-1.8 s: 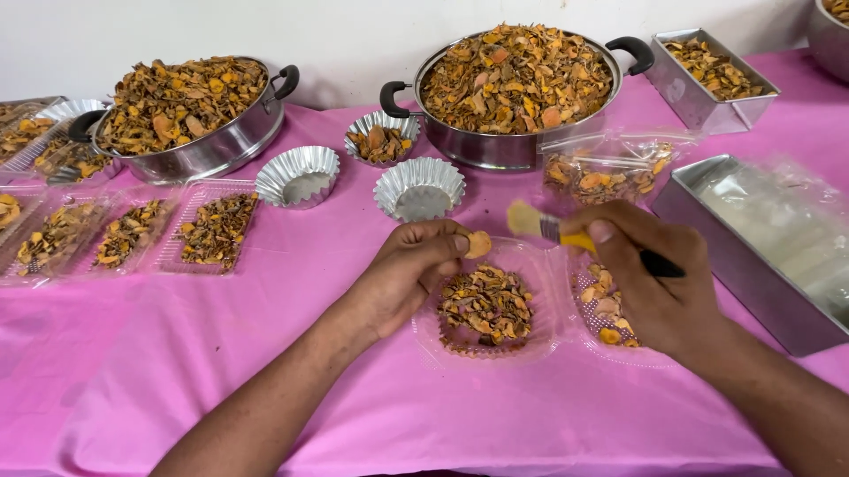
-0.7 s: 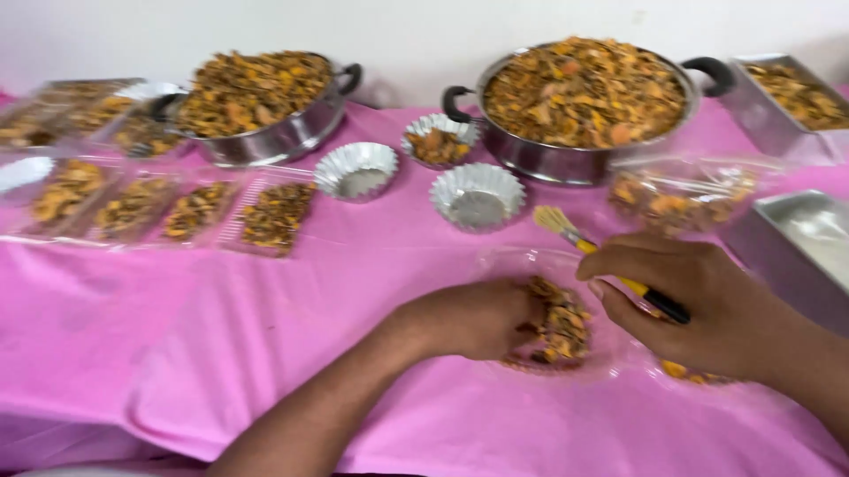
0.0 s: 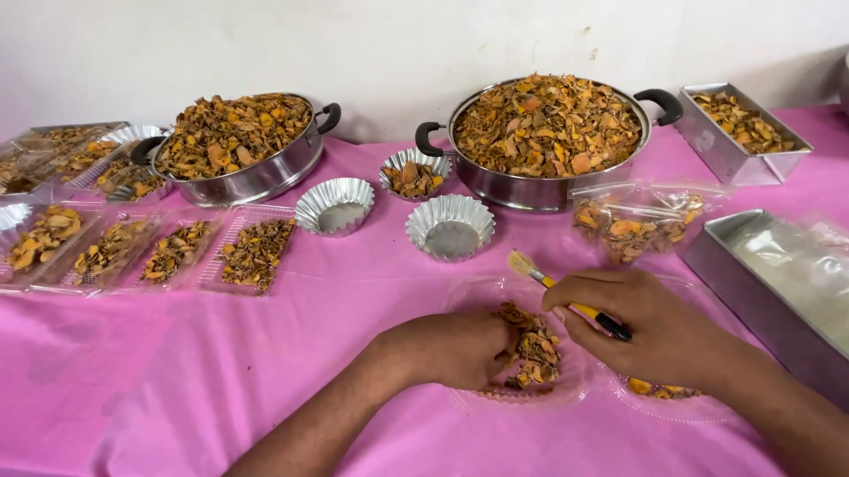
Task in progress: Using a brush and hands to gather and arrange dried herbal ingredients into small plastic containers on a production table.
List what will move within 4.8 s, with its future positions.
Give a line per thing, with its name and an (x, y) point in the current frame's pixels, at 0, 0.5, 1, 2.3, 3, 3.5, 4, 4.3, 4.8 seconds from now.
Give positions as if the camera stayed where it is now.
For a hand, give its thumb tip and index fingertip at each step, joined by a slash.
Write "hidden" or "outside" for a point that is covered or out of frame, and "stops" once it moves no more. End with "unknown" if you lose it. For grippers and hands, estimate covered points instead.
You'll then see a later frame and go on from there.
yellow-handled paintbrush: (568, 295) (567, 308) (556, 305) (559, 285) (548, 296) (554, 297) (558, 291) (589, 281) (570, 322)
small orange dried herb slice: hidden hidden hidden hidden hidden (537, 324) (535, 325) (508, 275) (485, 270)
left hand: (509, 366)/(481, 373) (495, 369)/(476, 372) (529, 310)/(510, 325) (518, 343)/(525, 347) (493, 361)/(514, 364) (528, 327)/(522, 333) (522, 326)/(512, 338) (502, 298)/(482, 301) (487, 282)/(462, 289)
right hand: (557, 318)/(546, 316) (556, 329)/(546, 326) (551, 320)/(533, 307) (578, 321)/(535, 312) (548, 334)/(522, 327) (542, 331)/(537, 329) (547, 321)/(542, 317) (593, 301)/(573, 289) (584, 336)/(559, 306)

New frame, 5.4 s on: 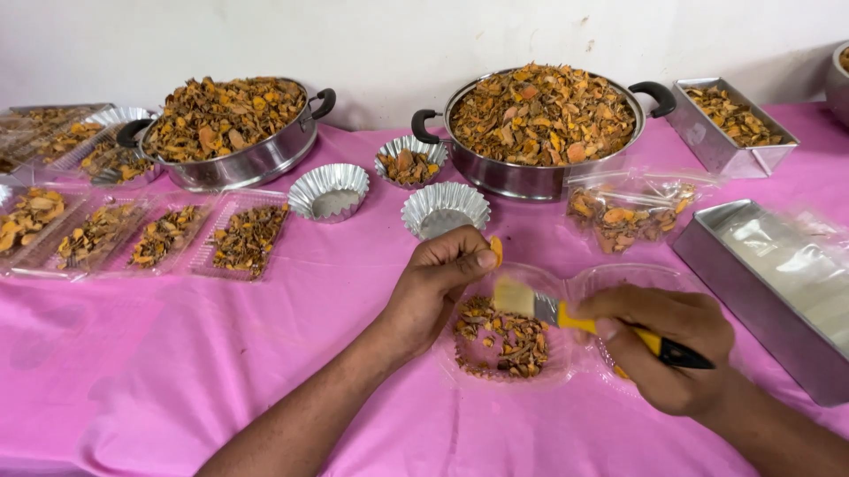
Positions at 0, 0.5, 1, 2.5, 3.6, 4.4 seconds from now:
yellow-handled paintbrush: (597, 325) (606, 243) (641, 235) (559, 273) (569, 256) (586, 273)
small orange dried herb slice: (496, 250) (519, 273) (613, 249) hidden hidden hidden
thin dried herb sliver: hidden hidden hidden (526, 309) (524, 287) (489, 258)
left hand: (491, 259)/(479, 275) (513, 278)/(504, 294) (502, 308)/(491, 305) (507, 313)/(511, 321) (506, 287)/(516, 298) (474, 254)/(477, 279)
right hand: (609, 314)/(584, 307) (614, 263)/(587, 244) (617, 259)/(615, 246) (545, 313)/(544, 314) (568, 294)/(546, 272) (583, 273)/(558, 279)

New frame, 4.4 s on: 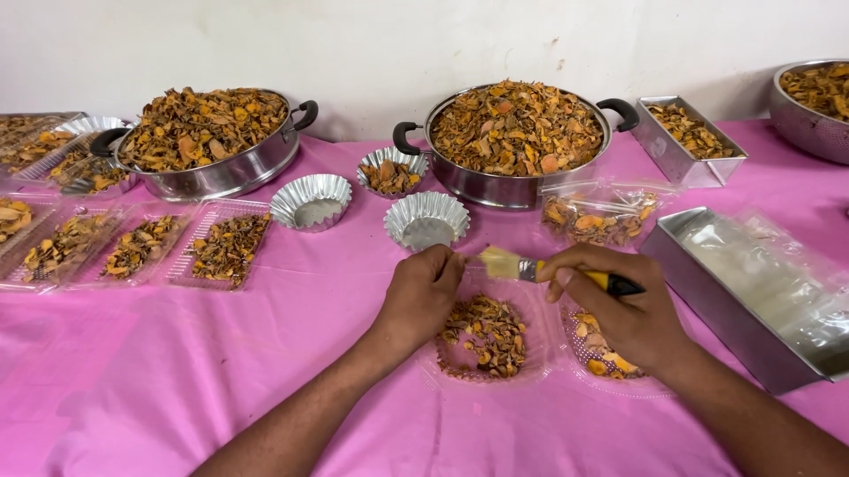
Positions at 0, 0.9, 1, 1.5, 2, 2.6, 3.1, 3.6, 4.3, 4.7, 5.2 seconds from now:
yellow-handled paintbrush: (561, 273) (603, 230) (626, 213) (544, 283) (533, 282) (531, 287) (529, 285) (531, 287) (589, 259) (592, 280) (604, 254)
thin dried herb sliver: (471, 262) (573, 250) hidden hidden hidden hidden hidden hidden hidden hidden hidden
narrow brown dried herb piece: hidden hidden hidden hidden (504, 303) (502, 305) (509, 299) (510, 306) (496, 272) (485, 260) (493, 268)
left hand: (456, 259)/(459, 283) (476, 283)/(481, 281) (461, 289)/(464, 293) (473, 358)/(454, 335) (502, 304)/(482, 318) (496, 293)/(479, 315) (508, 302)/(501, 322) (506, 312)/(511, 323) (488, 278)/(484, 295) (485, 267)/(471, 288) (487, 273)/(472, 294)
right hand: (559, 273)/(536, 279) (589, 249)/(575, 247) (612, 229)/(598, 227) (544, 297)/(528, 294) (519, 318)/(512, 292) (518, 312)/(509, 298) (511, 318)/(510, 298) (517, 319)/(513, 298) (583, 256)/(577, 241) (599, 272)/(587, 259) (604, 251)/(587, 244)

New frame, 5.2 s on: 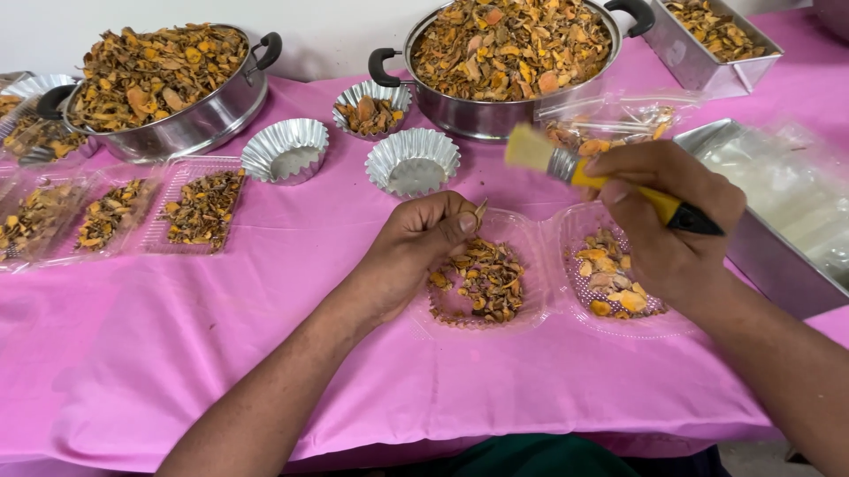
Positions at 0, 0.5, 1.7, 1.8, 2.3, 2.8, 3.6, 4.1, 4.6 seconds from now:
yellow-handled paintbrush: (610, 183) (548, 217) (561, 236) (576, 229) (533, 226) (677, 124) (528, 235) (538, 243) (532, 248)
narrow brown dried herb piece: (480, 211) (507, 230) (464, 216) (463, 211) (501, 236) (636, 149) hidden hidden hidden
yellow-orange dried herb chip: hidden hidden hidden hidden hidden hidden hidden (503, 253) (490, 241)
left hand: (473, 217)/(458, 242) (485, 230)/(487, 249) (448, 225)/(437, 236) (448, 224)/(438, 235) (490, 244)/(486, 259) (467, 239)/(474, 252) (461, 286)/(460, 268) (489, 268)/(490, 271) (474, 251)/(457, 255)
right hand: (611, 180)/(590, 173) (525, 237)/(522, 231) (548, 239)/(534, 232) (558, 227)/(545, 220) (513, 255)/(504, 236) (654, 141)/(630, 138) (518, 252)/(500, 247) (516, 257)/(504, 258) (511, 247)/(496, 237)

